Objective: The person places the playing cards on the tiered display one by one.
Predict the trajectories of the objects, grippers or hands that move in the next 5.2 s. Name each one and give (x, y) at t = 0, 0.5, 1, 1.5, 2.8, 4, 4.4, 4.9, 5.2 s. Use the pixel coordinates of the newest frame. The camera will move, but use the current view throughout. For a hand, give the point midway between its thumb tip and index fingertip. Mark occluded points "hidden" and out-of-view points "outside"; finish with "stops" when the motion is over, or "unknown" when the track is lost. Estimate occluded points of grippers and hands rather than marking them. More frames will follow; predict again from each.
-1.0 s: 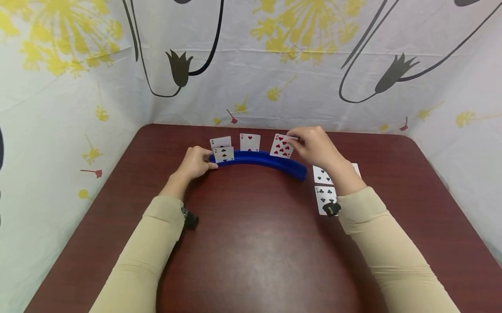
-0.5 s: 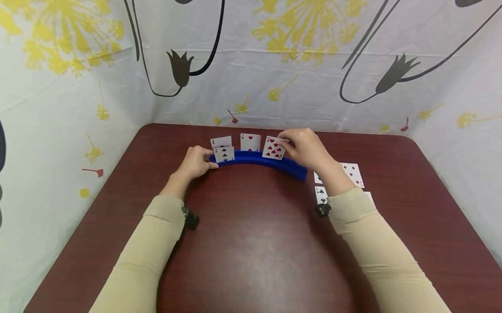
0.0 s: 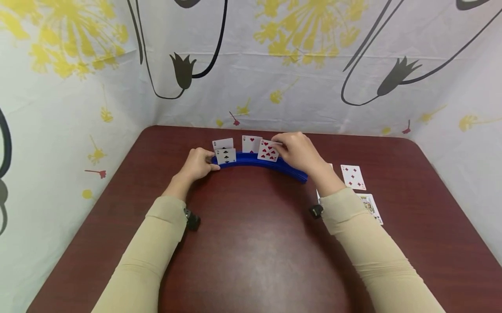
eight of hearts playing card: (268, 150) (261, 152) (254, 154) stops
right hand: (275, 144) (267, 145) (260, 146) (258, 150) (290, 149) (318, 150) (330, 153) (340, 156) (346, 160)

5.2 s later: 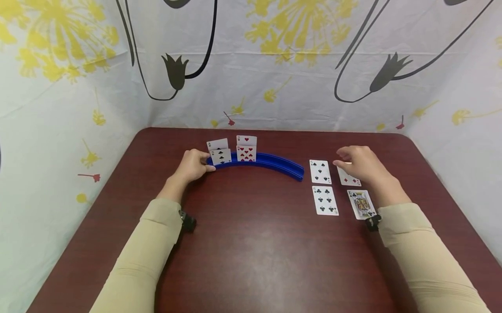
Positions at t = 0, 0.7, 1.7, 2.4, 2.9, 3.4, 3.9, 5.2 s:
five of diamonds playing card: (348, 175) (348, 174) (348, 174) (347, 159) (341, 156) (334, 152) (327, 150) (302, 146)
right hand: (340, 157) (349, 169) (352, 167) (359, 153) (354, 149) (346, 147) (338, 144) (312, 140)

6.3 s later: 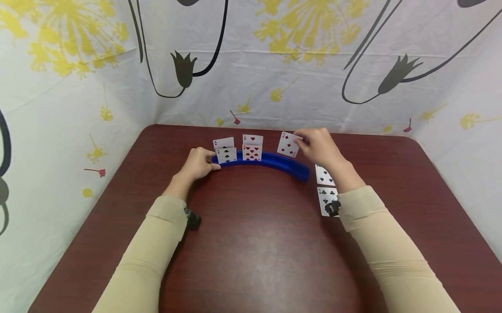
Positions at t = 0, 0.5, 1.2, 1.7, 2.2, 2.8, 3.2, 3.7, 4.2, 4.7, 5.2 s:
right hand: (298, 138) (290, 139) (287, 140) (288, 144) (301, 149) (315, 154) (324, 158) (335, 163) (345, 167) (352, 173) (356, 183)

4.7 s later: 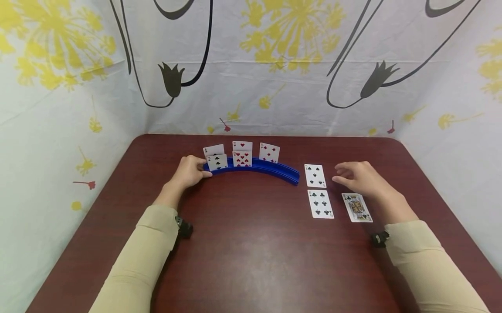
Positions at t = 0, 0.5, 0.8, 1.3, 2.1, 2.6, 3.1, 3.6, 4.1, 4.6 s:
black king playing card: (357, 208) (357, 208) (357, 208) (357, 206) (355, 204) (355, 187) (343, 171) (334, 166) (320, 161) (304, 158)
right hand: (339, 174) (343, 183) (348, 193) (357, 200) (359, 203) (361, 184) (357, 166) (345, 160) (330, 154) (315, 151)

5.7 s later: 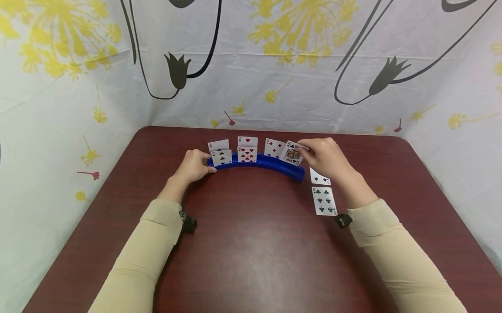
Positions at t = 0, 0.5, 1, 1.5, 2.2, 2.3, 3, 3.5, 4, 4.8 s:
black king playing card: (293, 154) (283, 155) (277, 156) stops
right hand: (301, 148) (291, 150) (285, 149) (279, 151) (297, 150) (300, 150) (315, 153) (320, 159) (323, 166) (326, 170)

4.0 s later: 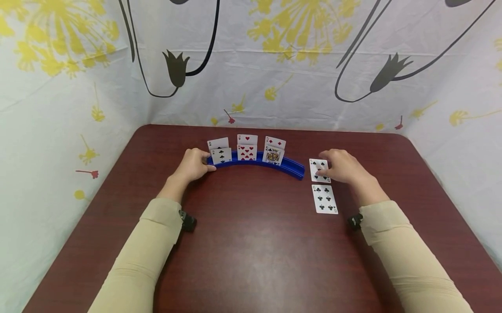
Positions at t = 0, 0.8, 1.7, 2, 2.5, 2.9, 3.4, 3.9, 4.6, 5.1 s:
five of spades playing card: (320, 170) (319, 170) (321, 161) (321, 156) (317, 150) (312, 148) (305, 148) (299, 150) (298, 152) (298, 155)
right hand: (323, 164) (326, 168) (331, 153) (331, 149) (328, 144) (323, 144) (315, 143) (309, 144) (307, 148) (307, 155)

